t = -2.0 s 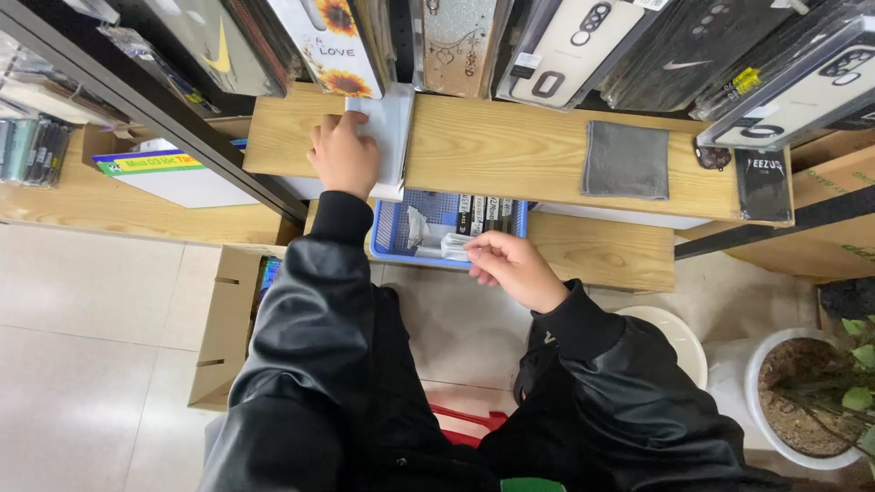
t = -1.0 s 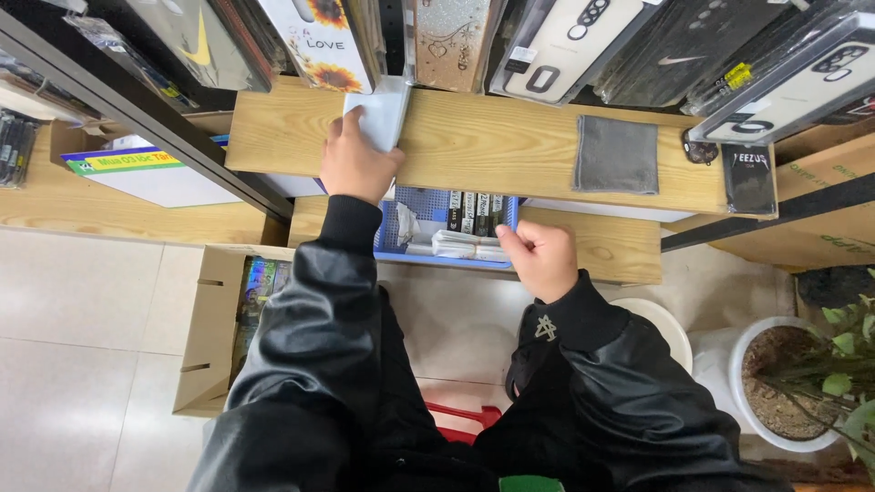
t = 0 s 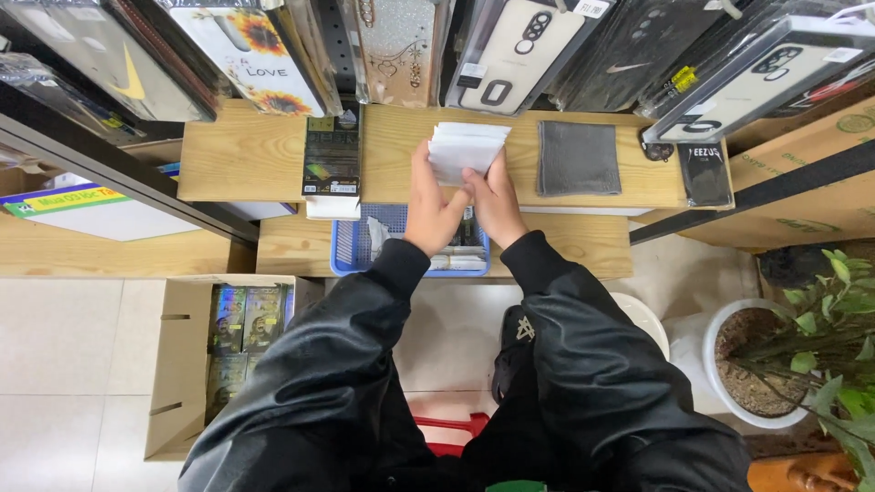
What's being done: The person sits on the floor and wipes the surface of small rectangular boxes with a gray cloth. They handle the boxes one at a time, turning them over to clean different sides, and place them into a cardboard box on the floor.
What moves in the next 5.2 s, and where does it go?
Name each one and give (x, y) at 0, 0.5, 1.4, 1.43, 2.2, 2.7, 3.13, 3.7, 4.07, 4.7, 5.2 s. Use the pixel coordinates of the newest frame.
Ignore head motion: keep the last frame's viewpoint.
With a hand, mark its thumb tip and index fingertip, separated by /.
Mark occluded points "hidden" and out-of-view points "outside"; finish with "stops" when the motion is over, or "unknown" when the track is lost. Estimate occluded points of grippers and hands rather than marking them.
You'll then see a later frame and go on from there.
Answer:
stack of white screen protector sleeves: (465, 152) (459, 159) (461, 266) (459, 265) (457, 256) (459, 248) (457, 248) (457, 242) (461, 236) (464, 233) (465, 230)
left hand: (467, 184)/(434, 131) (458, 178)/(430, 144) (456, 288)/(511, 251) (454, 286)/(508, 248) (441, 283)/(464, 225) (438, 269)/(460, 226) (428, 262)/(451, 228) (421, 258)/(446, 222) (434, 248)/(443, 214) (414, 252)/(436, 213) (412, 242)/(429, 213)
right hand: (470, 167)/(488, 132) (457, 176)/(469, 145) (451, 295)/(462, 293) (450, 293)/(460, 290) (460, 282)/(454, 308) (458, 279)/(447, 307) (464, 277)/(449, 305) (467, 265)/(446, 291) (475, 258)/(452, 286) (482, 257)/(455, 274) (490, 256)/(466, 265)

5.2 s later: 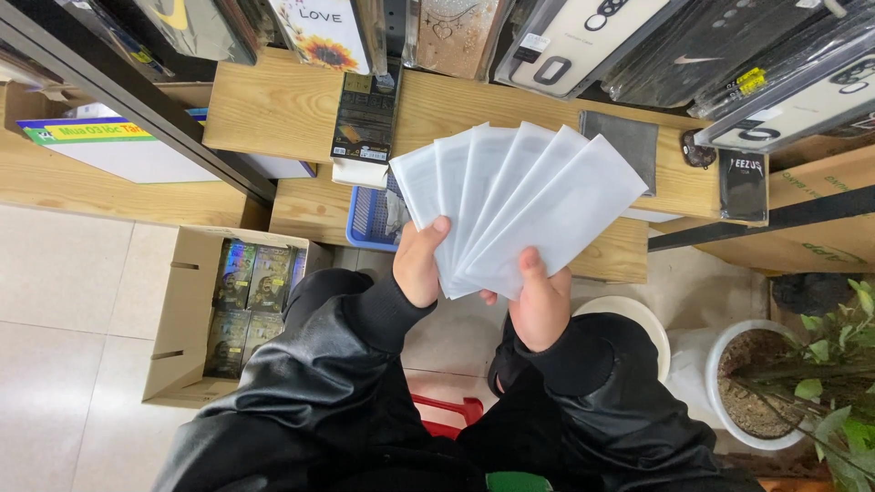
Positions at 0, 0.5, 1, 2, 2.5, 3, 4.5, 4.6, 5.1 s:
stack of white screen protector sleeves: (510, 209) (512, 203) (521, 202) (515, 131) (503, 137) (464, 149) (462, 316) (465, 320) (485, 284)
holographic screen protector box: (365, 119) (365, 119) (365, 119) (365, 119) (365, 119) (365, 119) (456, 161) (460, 160) (433, 122)
left hand: (456, 214)/(475, 187) (459, 205)/(467, 171) (427, 202)/(445, 154) (513, 144)/(508, 110) (502, 153)/(491, 122) (521, 186)/(446, 124) (445, 214)/(444, 165) (451, 223)/(439, 171) (430, 215)/(420, 170)
right hand: (531, 239)/(502, 246) (537, 234)/(511, 238) (516, 246)/(536, 230) (495, 149)/(510, 130) (488, 156)/(499, 136) (474, 197)/(491, 196) (466, 351)/(456, 347) (476, 353)/(465, 347) (498, 302)/(485, 306)

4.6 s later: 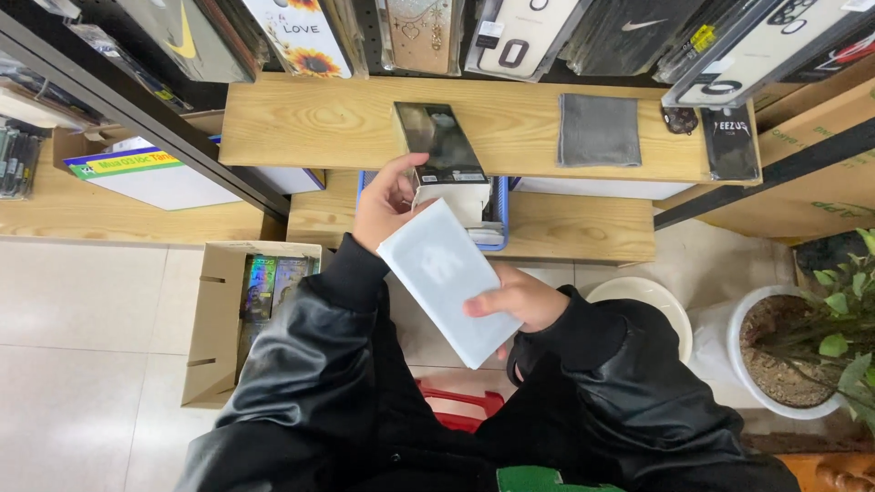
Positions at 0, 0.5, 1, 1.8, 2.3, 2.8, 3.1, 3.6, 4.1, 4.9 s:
stack of white screen protector sleeves: (448, 283) (469, 253) (465, 234) (479, 257) (499, 209) hidden hidden hidden hidden hidden
holographic screen protector box: (439, 146) (405, 111) (404, 100) (425, 161) (417, 177) (426, 188) (425, 184) (432, 180) (428, 182) (428, 191)
left hand: (437, 205)/(420, 157) (414, 196)/(399, 155) (407, 198)/(404, 155) (431, 208)/(430, 182) (435, 233)/(428, 215) (461, 232)/(452, 206) (451, 226)/(449, 209) (437, 210)/(443, 213) (448, 218)/(448, 211) (461, 229)/(453, 205)
right hand: (461, 311)/(451, 307) (482, 268)/(471, 274) (475, 251)/(468, 252) (468, 256)/(464, 252) (501, 204)/(497, 181) (499, 211)/(504, 199) (490, 211)/(495, 188) (479, 225)/(538, 159) (498, 219)/(545, 169) (504, 200)/(514, 182)

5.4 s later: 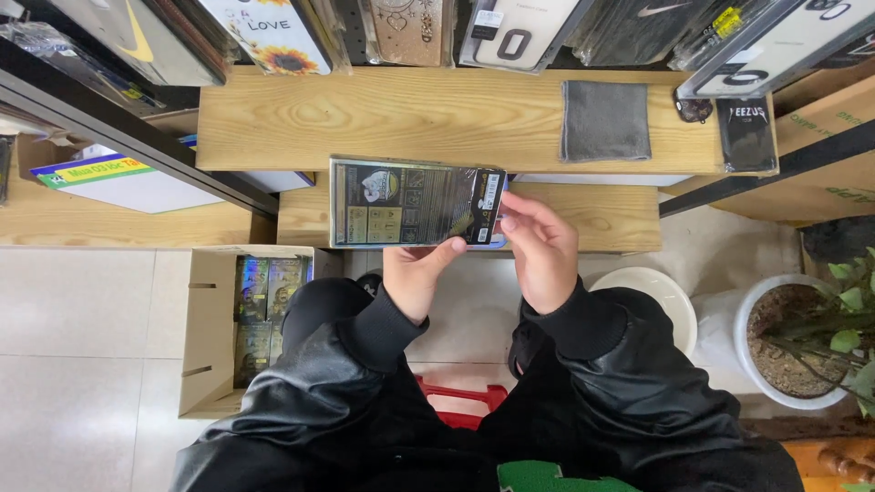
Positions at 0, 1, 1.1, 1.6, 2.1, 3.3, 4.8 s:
holographic screen protector box: (417, 204) (510, 176) (521, 170) (454, 196) (417, 176) (397, 178) (400, 201)
gray cloth: (606, 122) (606, 122) (606, 122) (606, 122) (602, 121) (481, 200) (486, 228)
left hand: (462, 248)/(445, 221) (480, 266)/(456, 189) (475, 257)/(447, 183) (451, 224)/(443, 197) (423, 227)/(410, 186) (442, 206)/(417, 171) (438, 232)/(432, 203)
right hand: (497, 218)/(501, 193) (465, 236)/(477, 189) (473, 232)/(486, 184) (469, 223)/(465, 209) (617, 138)/(606, 170) (469, 230)/(488, 202) (471, 302)/(472, 227)

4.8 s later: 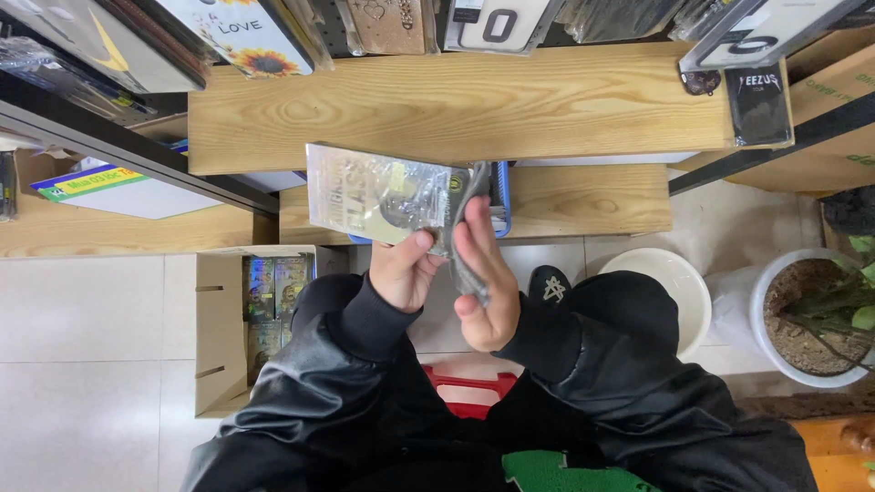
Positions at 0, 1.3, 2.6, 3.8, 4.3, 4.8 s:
holographic screen protector box: (390, 201) (382, 204) (385, 186) (396, 185) (420, 198) (441, 229)
gray cloth: (469, 232) (472, 213) (433, 240) (407, 243) (501, 207) (458, 198)
left hand: (430, 230)/(423, 200) (443, 226)/(422, 196) (338, 199)/(414, 162) (364, 172)/(419, 166) (404, 186)/(431, 187) (426, 193)/(467, 196)
right hand: (462, 305)/(460, 227) (472, 270)/(474, 196) (425, 328)/(387, 273) (392, 333)/(359, 280) (563, 166)/(512, 149) (421, 273)/(425, 197)

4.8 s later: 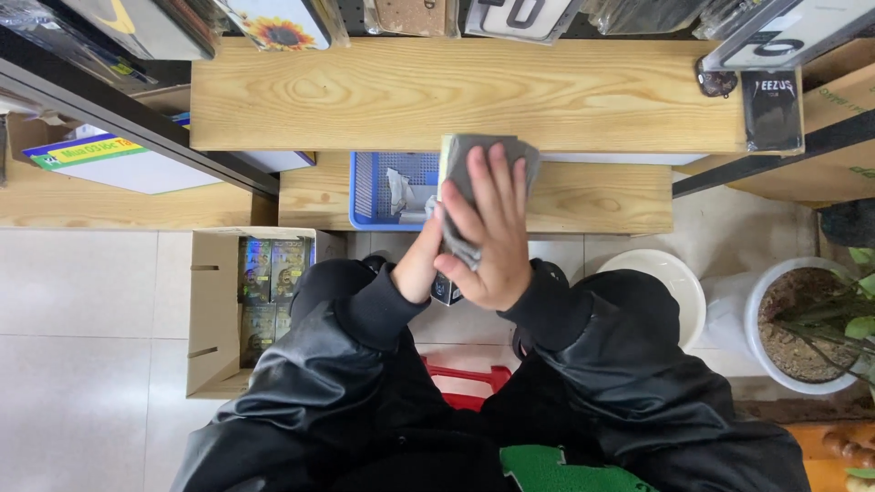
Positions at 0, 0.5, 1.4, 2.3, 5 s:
holographic screen protector box: (454, 219) (399, 169) (492, 242) (458, 204) (282, 323)
gray cloth: (487, 184) (426, 239) (539, 205) (640, 92) hidden
left hand: (442, 181)/(482, 186) (363, 161)/(436, 148) (477, 262)/(495, 187) (448, 217)/(456, 171) (305, 303)/(277, 309)
right hand: (434, 262)/(444, 184) (407, 313)/(384, 254) (559, 235)/(523, 169) (720, 95)/(670, 74) unknown

